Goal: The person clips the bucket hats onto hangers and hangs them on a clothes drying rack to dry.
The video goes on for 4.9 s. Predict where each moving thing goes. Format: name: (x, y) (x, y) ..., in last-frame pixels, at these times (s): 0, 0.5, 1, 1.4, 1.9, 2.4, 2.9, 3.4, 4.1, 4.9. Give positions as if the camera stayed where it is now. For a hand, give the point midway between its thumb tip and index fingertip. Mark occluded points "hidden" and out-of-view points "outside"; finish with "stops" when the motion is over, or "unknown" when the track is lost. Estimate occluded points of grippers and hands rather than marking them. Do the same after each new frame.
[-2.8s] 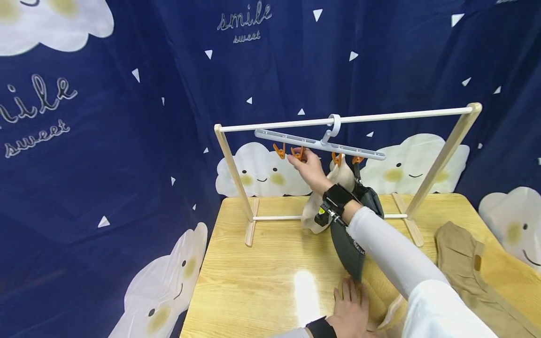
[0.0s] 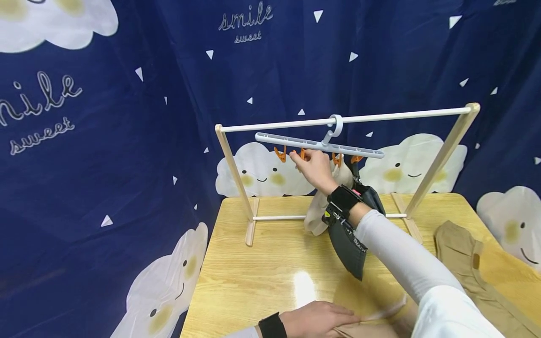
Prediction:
beige straw hat with pinkish brim: (372, 308) (364, 311) (349, 293) (335, 278) (321, 276) (297, 262) (286, 252) (272, 239) (292, 217) (310, 218)
orange clothes clip: (302, 155) (300, 161) (301, 162) (303, 164) (305, 165) (305, 166) (305, 169) stops
left hand: (356, 327) (340, 313) (320, 288) (308, 274) (303, 264) (291, 245) (277, 239) (270, 219) (288, 202) (306, 191)
right hand: (297, 160) (301, 160) (301, 161) (303, 162) (305, 163) (305, 164) (307, 164) (308, 166) stops

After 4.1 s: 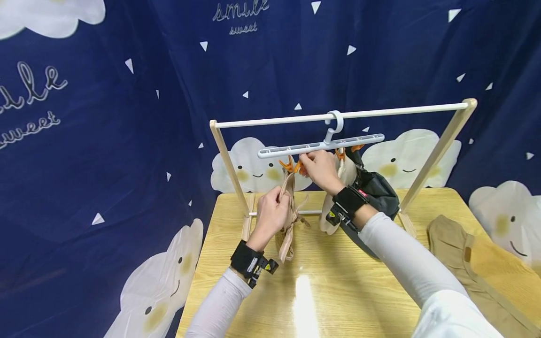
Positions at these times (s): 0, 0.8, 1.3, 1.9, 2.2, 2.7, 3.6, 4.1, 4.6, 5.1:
beige straw hat with pinkish brim: (289, 214) (308, 215) (306, 215) (311, 215) (310, 213) (313, 210) (303, 200) stops
yellow straw hat with khaki brim: (489, 276) (489, 276) (489, 276) (489, 276) (489, 276) (489, 276) (489, 276) (489, 276) (489, 276) (477, 263)
orange clothes clip: (287, 165) (287, 165) (287, 165) (287, 165) (287, 165) (287, 165) (287, 165) (289, 159) (293, 159) (292, 152)
left hand: (285, 199) (303, 188) (304, 186) (306, 182) (304, 180) (305, 182) (287, 172) (290, 157) stops
right hand: (304, 163) (306, 165) (307, 165) (311, 167) (308, 165) (303, 168) (350, 182) (429, 201) (480, 222) (466, 241)

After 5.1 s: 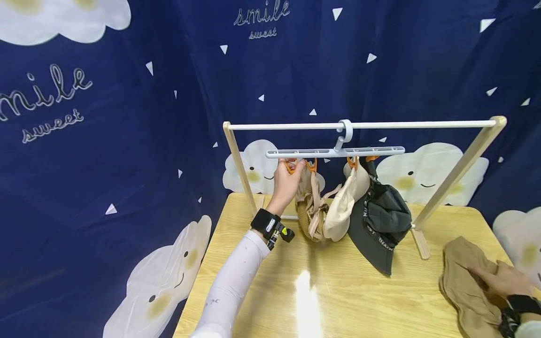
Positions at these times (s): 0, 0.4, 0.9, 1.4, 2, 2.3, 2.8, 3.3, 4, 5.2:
yellow straw hat with khaki brim: (489, 293) (485, 295) (471, 299) (461, 307) (451, 311) (449, 317) (446, 330) (412, 330) (396, 327) outside
right hand: (485, 265) (477, 268) (462, 269) (454, 264) (452, 259) (453, 253) (446, 244) (427, 248) (402, 288) (367, 282)

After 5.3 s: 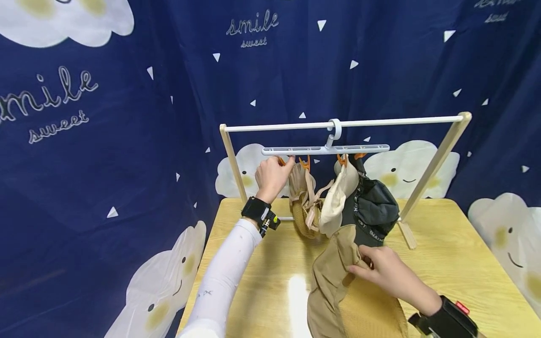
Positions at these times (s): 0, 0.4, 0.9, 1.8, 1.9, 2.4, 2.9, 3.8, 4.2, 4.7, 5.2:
yellow straw hat with khaki brim: (357, 297) (336, 290) (312, 279) (293, 247) (293, 246) (295, 243) (297, 240) (291, 235) (285, 233) (287, 232) hidden
right hand: (358, 267) (335, 258) (312, 246) (295, 205) (296, 205) (301, 195) (302, 194) (300, 190) (298, 191) (296, 183) unknown

